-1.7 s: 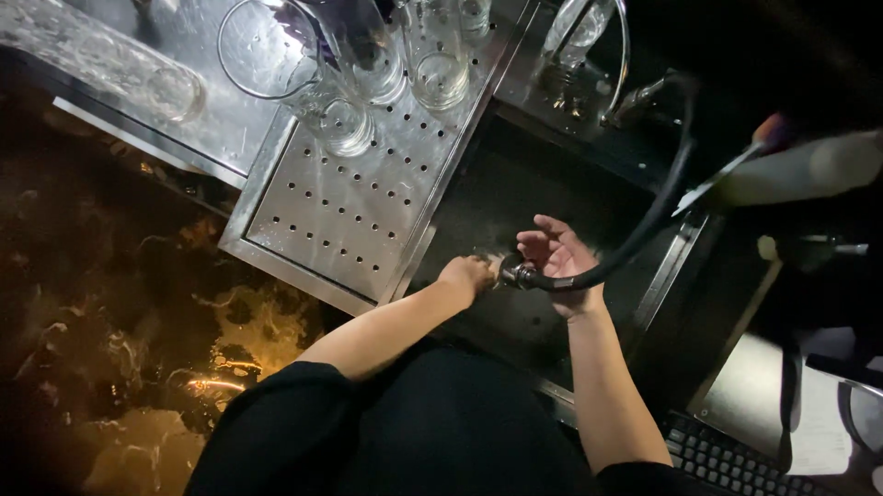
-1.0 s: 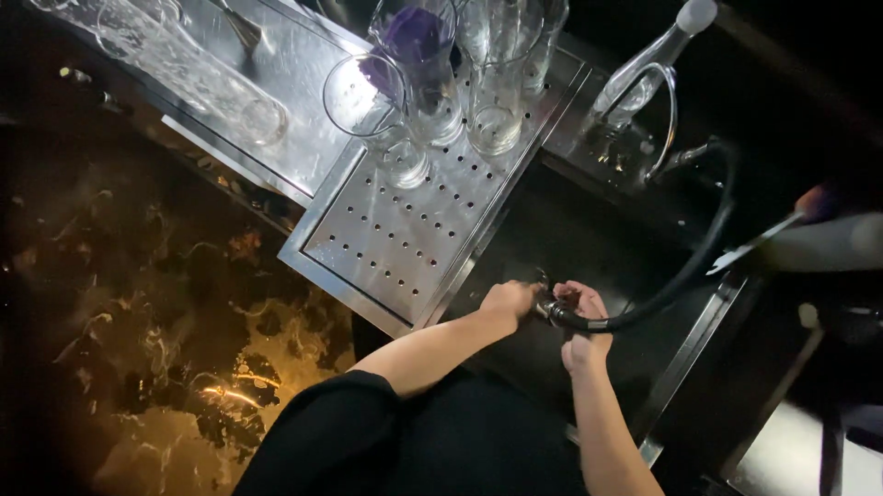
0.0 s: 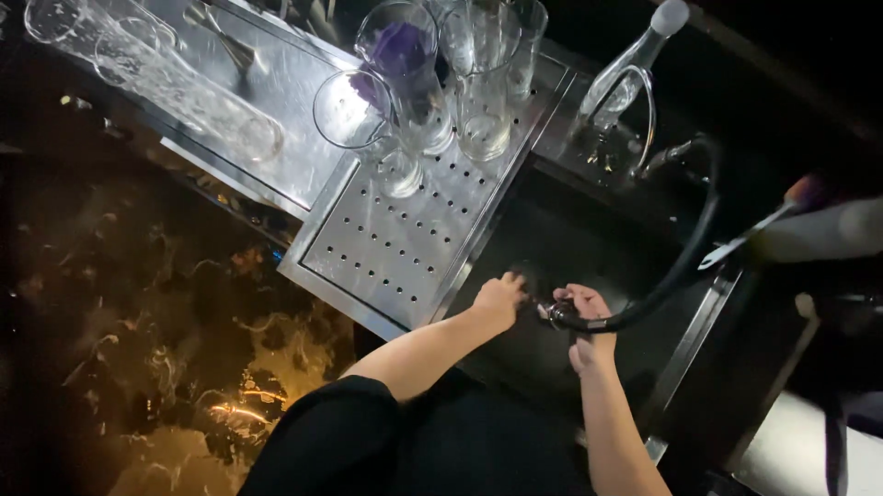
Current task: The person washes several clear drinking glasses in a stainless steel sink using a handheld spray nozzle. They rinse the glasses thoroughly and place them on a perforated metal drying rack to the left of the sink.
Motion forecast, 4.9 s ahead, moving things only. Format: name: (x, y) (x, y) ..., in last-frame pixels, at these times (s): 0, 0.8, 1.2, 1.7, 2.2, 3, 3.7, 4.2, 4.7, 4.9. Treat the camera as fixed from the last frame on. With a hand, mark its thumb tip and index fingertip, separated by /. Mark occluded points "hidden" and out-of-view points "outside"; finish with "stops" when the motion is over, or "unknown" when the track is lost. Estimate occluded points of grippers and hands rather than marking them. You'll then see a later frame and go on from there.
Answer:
tall clear glass: (523, 284) (526, 297) (521, 297) (517, 290) (524, 295) (524, 293) (527, 298) (528, 298) (525, 299) (521, 312)
left hand: (516, 307)/(517, 300) (516, 317)/(512, 318) (507, 323)/(512, 312) (513, 307)/(516, 304) (513, 310)/(523, 306) (513, 311)/(514, 314) (507, 311)/(515, 310) (518, 309)/(516, 312) (512, 318)/(513, 322) (513, 333)/(519, 327)
right hand: (577, 298)/(570, 291) (577, 300)/(572, 295) (573, 305)/(570, 298) (569, 305)/(565, 296) (569, 306)/(566, 298) (568, 304)/(566, 300) (604, 284)/(599, 277) (685, 200)/(707, 189) (648, 254)/(665, 236) (628, 276)/(642, 255)

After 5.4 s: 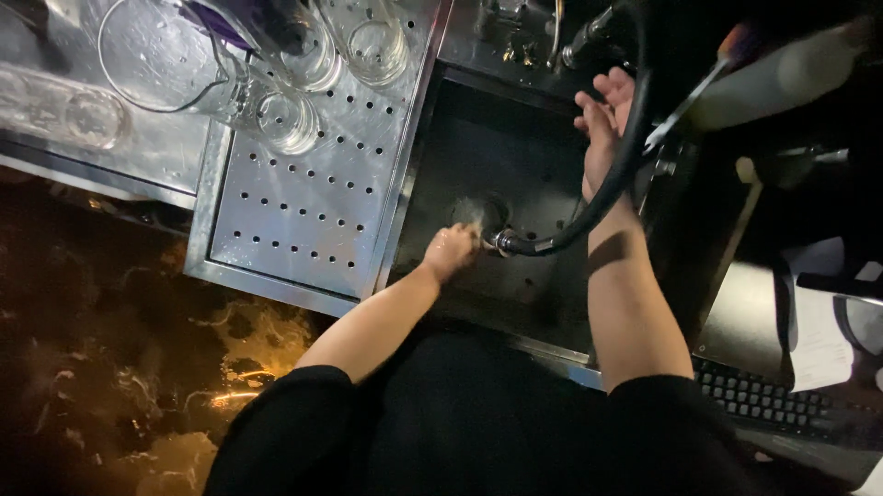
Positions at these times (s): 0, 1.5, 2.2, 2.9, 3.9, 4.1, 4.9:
spray nozzle with black hose: (515, 244) (613, 243) (532, 240) (520, 244) (524, 232) (529, 230) (519, 239)
tall clear glass: (475, 223) (537, 288) (474, 198) (476, 228) (479, 228) (477, 232) (462, 227)
left hand: (467, 248)/(474, 236) (472, 195)/(479, 204) (458, 201)/(471, 183) (474, 235)/(480, 229) (480, 229)/(483, 230) (477, 232)/(478, 234) (468, 241)/(470, 230)
right hand: (589, 103)/(613, 74) (677, 183)/(676, 173) (665, 114)/(652, 95) (594, 223)/(534, 253) (589, 219)/(535, 244) (587, 217)/(533, 239) (578, 226)/(518, 243)

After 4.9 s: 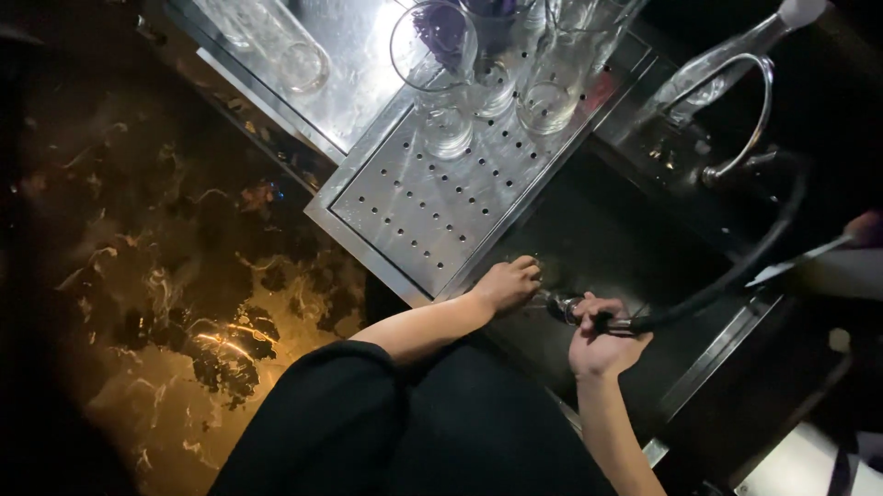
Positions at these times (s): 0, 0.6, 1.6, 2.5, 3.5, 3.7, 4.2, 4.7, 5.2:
spray nozzle with black hose: (584, 314) (580, 316) (590, 329) (603, 325) (666, 356) (670, 362) (672, 363) (660, 354) (648, 348)
tall clear glass: (531, 281) (536, 292) (530, 304) (534, 309) (565, 311) (581, 326) (601, 359) (603, 296) (516, 129)
left hand: (532, 295)/(537, 287) (539, 310)/(528, 308) (527, 315)/(520, 310) (529, 328)/(525, 323) (549, 261)/(550, 271) (543, 254)/(549, 262) (559, 261)/(569, 275) (565, 248)/(563, 260) (529, 143)/(514, 152)
right hand: (655, 324)/(591, 316) (651, 322)/(587, 313) (669, 325)/(599, 322) (678, 327)/(605, 316) (718, 359)/(666, 328) (703, 366)/(676, 331) (732, 353)/(675, 329) (723, 360)/(672, 333) (727, 358)/(664, 332)

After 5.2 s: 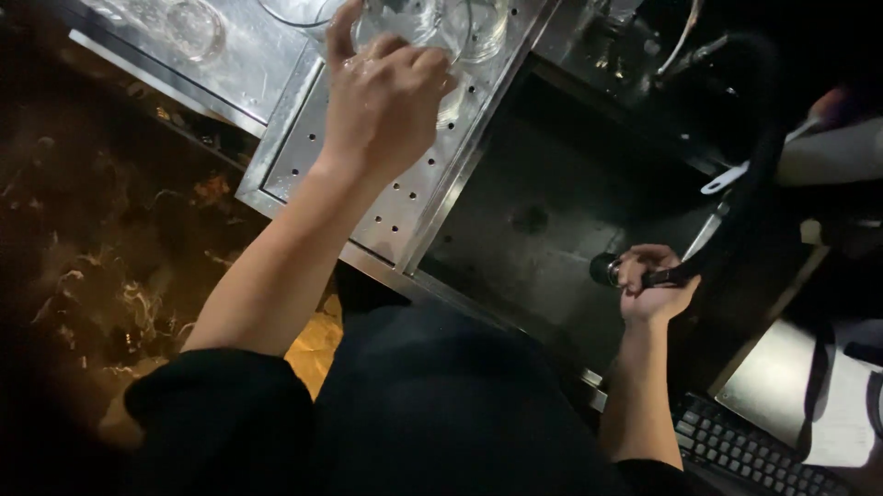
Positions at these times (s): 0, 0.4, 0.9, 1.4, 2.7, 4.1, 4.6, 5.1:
spray nozzle with black hose: (624, 273) (594, 265) (580, 261) (589, 263) (551, 258) stops
tall clear glass: (168, 17) (153, 32) (132, 54) (420, 237) (499, 243) (502, 232) stops
left hand: (448, 73)/(434, 87) (235, 1)/outside (105, 34)/(112, 51) (407, 277)/(396, 282) (516, 269)/(508, 249) (506, 249)/(508, 231) (514, 232)/(519, 224) (496, 244)/(501, 241)
right hand: (699, 268)/(635, 254) (665, 258)/(601, 252) (640, 251)/(582, 250) (657, 254)/(599, 252) (627, 239)/(573, 260) (621, 231)/(567, 252) stops

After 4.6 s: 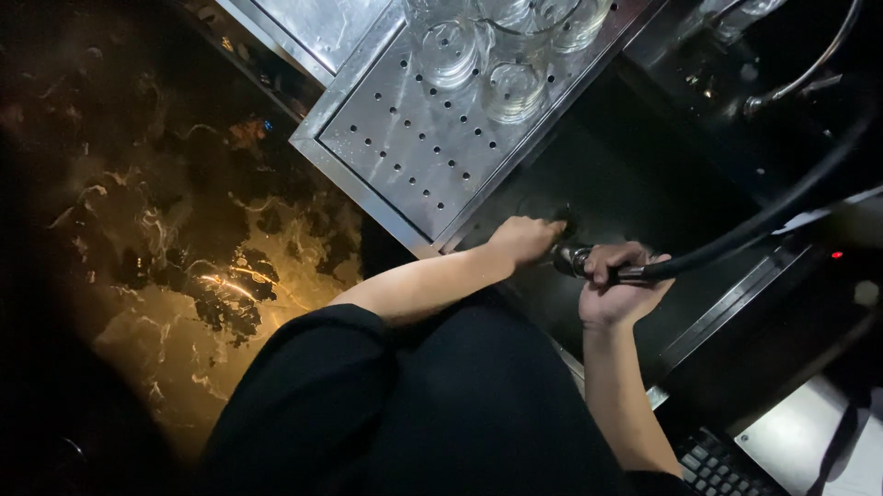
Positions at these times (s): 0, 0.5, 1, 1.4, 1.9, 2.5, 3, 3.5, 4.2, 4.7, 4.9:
left hand: (551, 235)/(557, 228) (528, 243)/(533, 241) (543, 256)/(535, 250) (542, 254)/(533, 252) (541, 250)/(538, 247) (539, 246)/(535, 246) (527, 243)/(531, 239) (530, 244)/(527, 245) (531, 256)/(532, 250) (524, 259)/(516, 256) (526, 255)/(520, 250)

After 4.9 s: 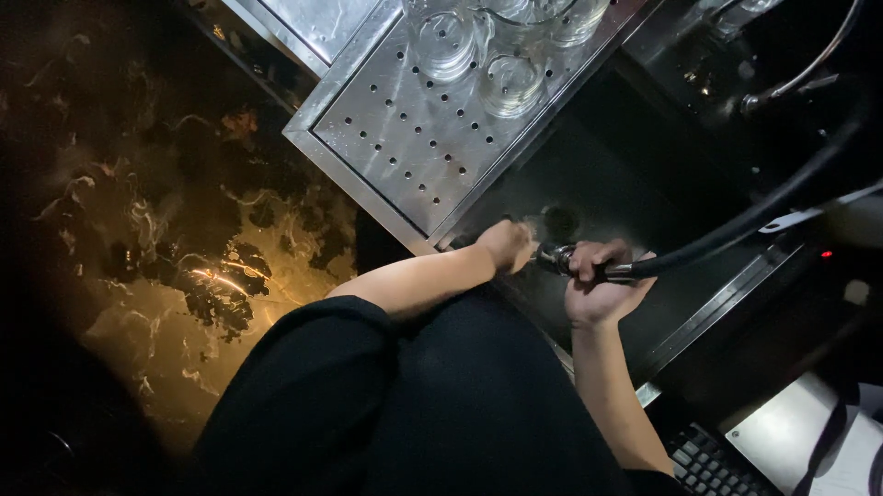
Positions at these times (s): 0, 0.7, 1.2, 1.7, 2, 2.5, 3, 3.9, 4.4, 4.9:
spray nozzle with black hose: (573, 262) (571, 262) (572, 260) (572, 259) (593, 279) (676, 310) (672, 306) (602, 282) (584, 264) (588, 263)
tall clear glass: (523, 234) (519, 236) (525, 231) (524, 209) (529, 230) (577, 284) (614, 304) (525, 231) (519, 224) (516, 233)
left hand: (521, 251)/(515, 247) (516, 258)/(511, 255) (525, 256)/(521, 253) (532, 225)/(523, 227) (534, 231)/(527, 234) (549, 227)/(534, 236) (554, 222)/(562, 242) (538, 236)/(525, 240) (518, 266)/(516, 252) (527, 272)/(527, 245)
right hand: (656, 258)/(595, 265) (656, 257)/(595, 263) (656, 256)/(595, 265) (652, 257)/(596, 265) (675, 269)/(612, 275) (741, 302)/(679, 289) (727, 291)/(678, 277) (682, 274)/(633, 285) (662, 259)/(600, 264) (664, 259)/(605, 263)

